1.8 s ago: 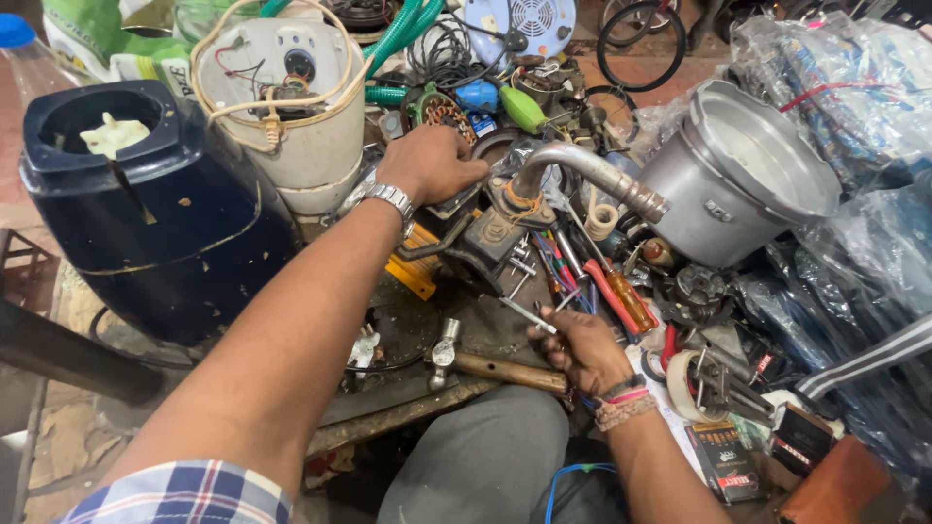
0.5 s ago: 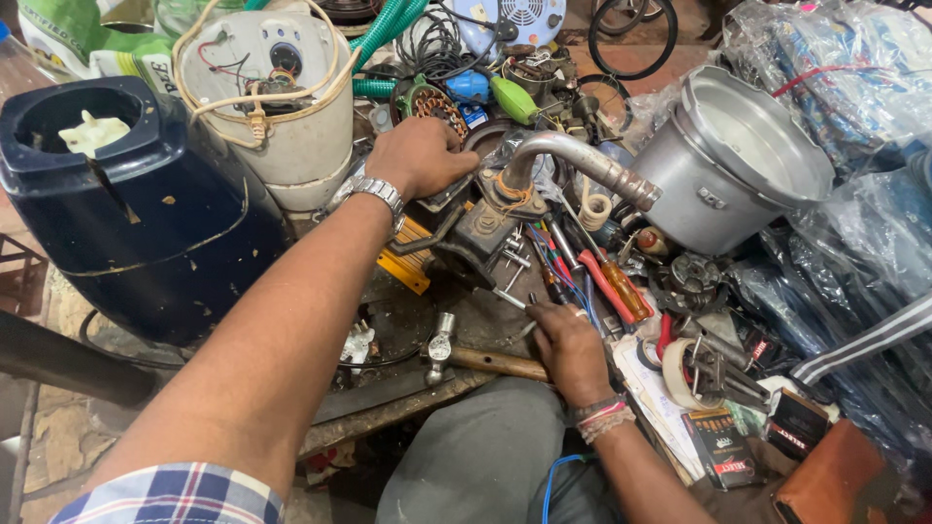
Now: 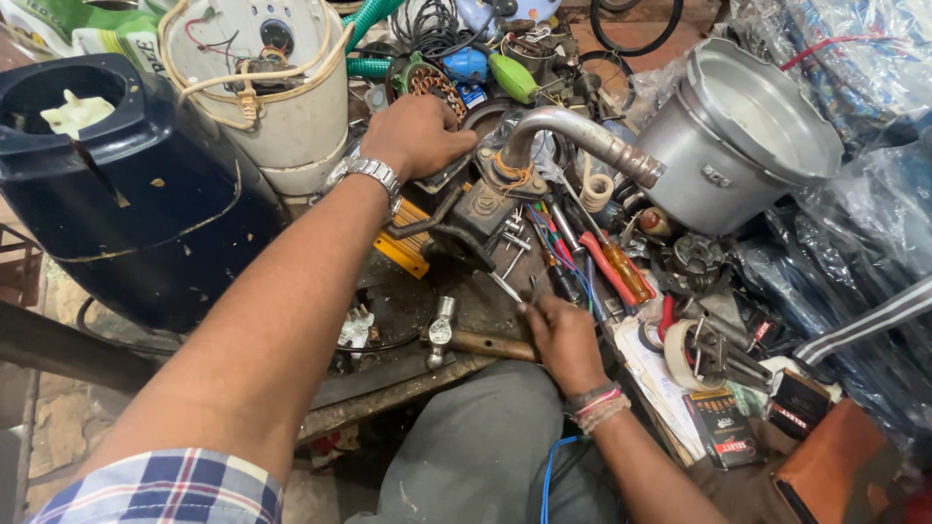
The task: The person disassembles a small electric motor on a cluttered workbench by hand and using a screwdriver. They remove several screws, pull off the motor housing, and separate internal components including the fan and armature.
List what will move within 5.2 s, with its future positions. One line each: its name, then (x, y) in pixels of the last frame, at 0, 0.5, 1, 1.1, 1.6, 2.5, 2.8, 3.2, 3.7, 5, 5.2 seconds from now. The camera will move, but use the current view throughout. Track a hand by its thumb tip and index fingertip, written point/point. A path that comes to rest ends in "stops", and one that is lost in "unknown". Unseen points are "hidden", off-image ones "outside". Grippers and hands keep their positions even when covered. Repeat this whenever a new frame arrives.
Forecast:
T-handle socket wrench: (515, 297) (540, 293) (526, 287) (526, 287) (522, 291) (533, 302) (526, 303) (529, 302) (528, 285) (532, 289) (524, 289)
left hand: (470, 140)/(453, 139) (473, 136)/(454, 136) (471, 139)/(454, 136) (472, 140)/(453, 137) (471, 139)/(454, 135) (471, 139)/(452, 137) (490, 125)/(477, 46) (482, 130)/(463, 52) (473, 140)/(448, 142) stops
right hand: (523, 307)/(537, 313) (546, 296)/(547, 306) (540, 313)/(534, 288) (539, 313)/(534, 288) (538, 319)/(527, 290) (533, 288)/(530, 299) (530, 299)/(525, 303) (534, 305)/(532, 310) (543, 309)/(536, 287) (545, 305)/(545, 285) (538, 312)/(530, 286)

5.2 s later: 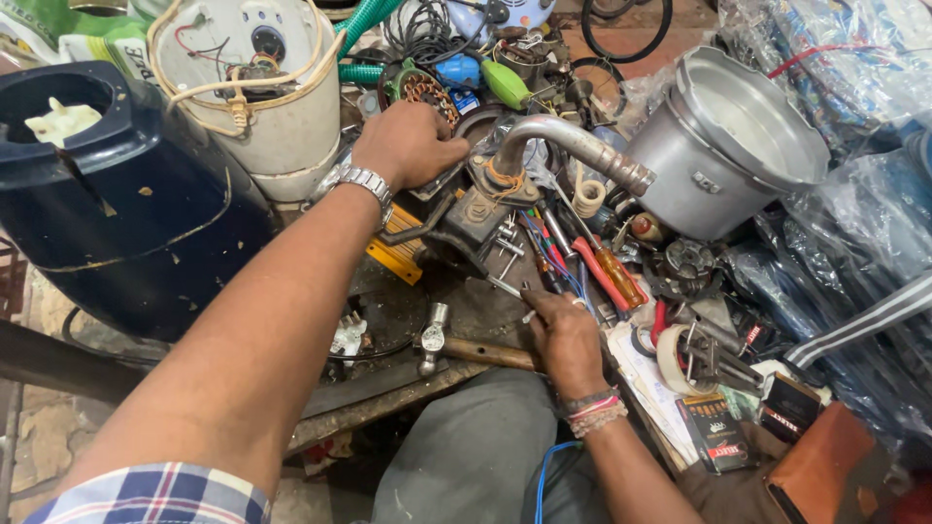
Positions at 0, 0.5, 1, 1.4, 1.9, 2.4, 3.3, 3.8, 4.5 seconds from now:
T-handle socket wrench: (520, 294) (516, 300) (511, 304) (526, 298) (516, 296) (515, 301) (534, 261) (534, 261) (543, 260)
right hand: (533, 317)/(526, 292) (526, 317)/(522, 295) (511, 315)/(513, 297) (535, 306)/(528, 300) (530, 324)/(518, 294) (516, 308)/(528, 310) (543, 277)/(544, 259) (552, 283)/(544, 247) (550, 266)/(543, 253)

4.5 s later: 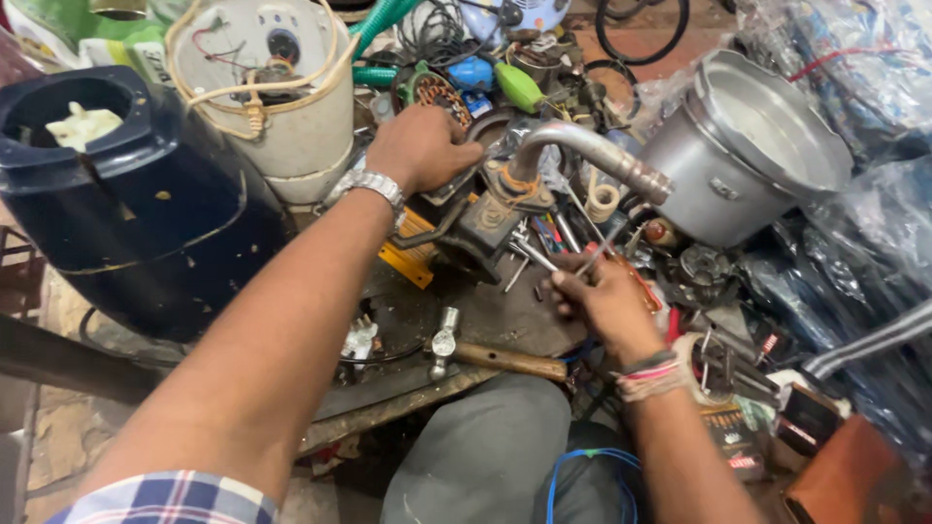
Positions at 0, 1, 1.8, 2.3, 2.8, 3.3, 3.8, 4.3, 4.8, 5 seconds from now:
T-handle socket wrench: (550, 266) (537, 262) (552, 273) (552, 273) (533, 312) (523, 321) (528, 316) (525, 313) (522, 321) (517, 318)
right hand: (557, 273)/(550, 259) (552, 269)/(546, 263) (609, 210)/(541, 253) (584, 231)/(545, 249) (523, 320)/(528, 295) (514, 323)/(502, 293) (518, 294)/(511, 303) (508, 306)/(513, 293) (509, 315)/(504, 289) (501, 307)/(505, 295)

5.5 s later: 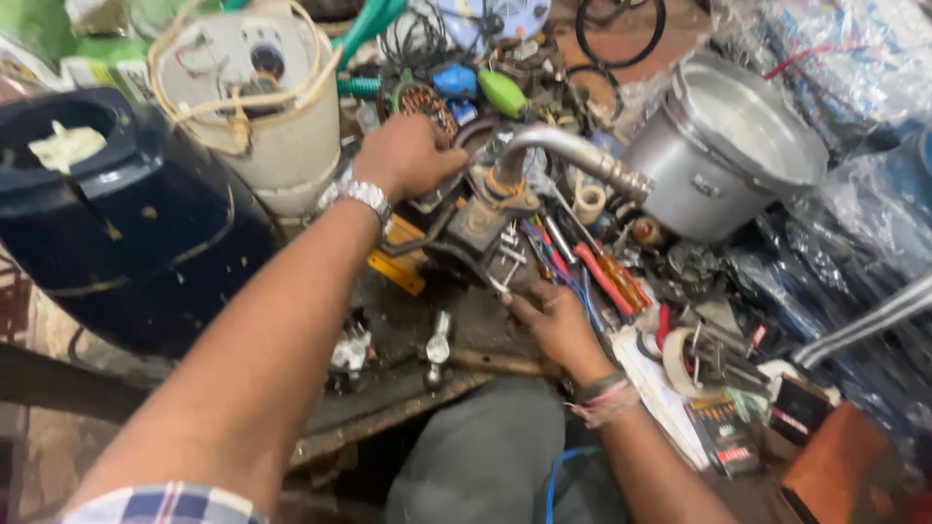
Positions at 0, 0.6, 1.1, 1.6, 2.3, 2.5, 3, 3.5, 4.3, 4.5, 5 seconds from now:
T-handle socket wrench: (507, 294) (509, 312) (517, 320) (510, 316) (504, 318) (509, 313) (514, 304) (506, 306) (522, 314) (514, 307) (509, 312)
right hand: (503, 296)/(505, 297) (495, 314)/(494, 291) (500, 295)/(487, 312) (493, 309)/(497, 301) (489, 313)/(492, 294) (501, 291)/(481, 306) (526, 321)/(512, 291) (520, 323)/(508, 294) (510, 287)/(505, 304) (505, 312)/(512, 302) (508, 312)/(504, 293)

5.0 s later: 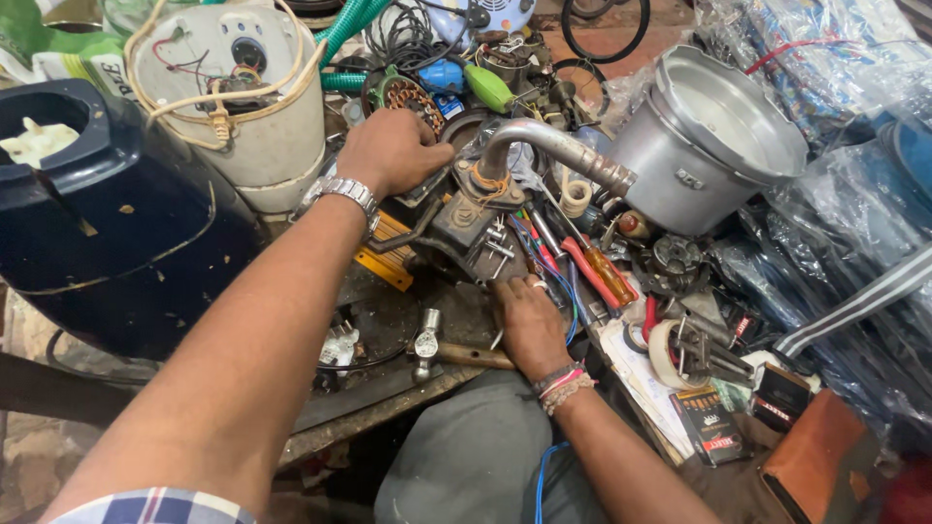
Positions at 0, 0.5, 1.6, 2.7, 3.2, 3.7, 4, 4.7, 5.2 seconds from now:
T-handle socket wrench: (501, 307) (503, 290) (502, 296) (524, 264) (514, 262) (516, 262) (491, 310) (504, 316) (494, 303)
left hand: (448, 154)/(431, 152) (450, 147)/(431, 147) (452, 155)/(435, 152) (447, 157)/(433, 153) (446, 160)/(431, 158) (448, 157)/(432, 156) (448, 168)/(433, 160) (445, 185)/(430, 151) (445, 191)/(410, 148)
right hand: (501, 306)/(496, 288) (497, 291)/(499, 293) (497, 284)/(494, 291) (514, 267)/(518, 248) (509, 252)/(514, 257) (526, 258)/(526, 278) (497, 336)/(499, 301) (499, 343)/(501, 310) (498, 339)/(490, 322)

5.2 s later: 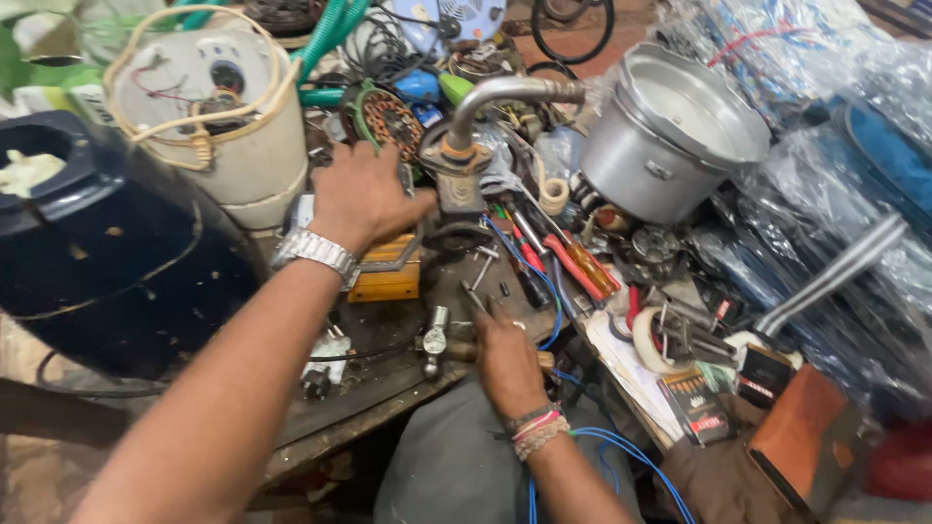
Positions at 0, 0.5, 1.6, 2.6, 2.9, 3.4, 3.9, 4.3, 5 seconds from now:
yellow and black pump motor with curved metal pipe: (411, 221) (401, 218) (405, 209) (397, 218) stops
screwdriver with black and amber handle: (521, 271) (521, 271) (521, 271) (536, 294) (533, 301) (440, 371) (427, 369) (424, 364) (418, 344)
left hand: (422, 196)/(386, 156) (409, 222)/(390, 146) (399, 216)/(376, 150) (355, 292)/(322, 167) (358, 292)/(318, 169) (363, 291)/(318, 170) (368, 293)/(318, 174) (362, 293)/(318, 172) (365, 300)/(331, 216)
right hand: (485, 338)/(476, 322) (490, 338)/(488, 308) (493, 329)/(489, 317) (527, 298)/(542, 276) (536, 320)/(548, 298) (451, 399)/(449, 374) (429, 407)/(434, 361) (429, 407)/(428, 364) (419, 384)/(440, 321)

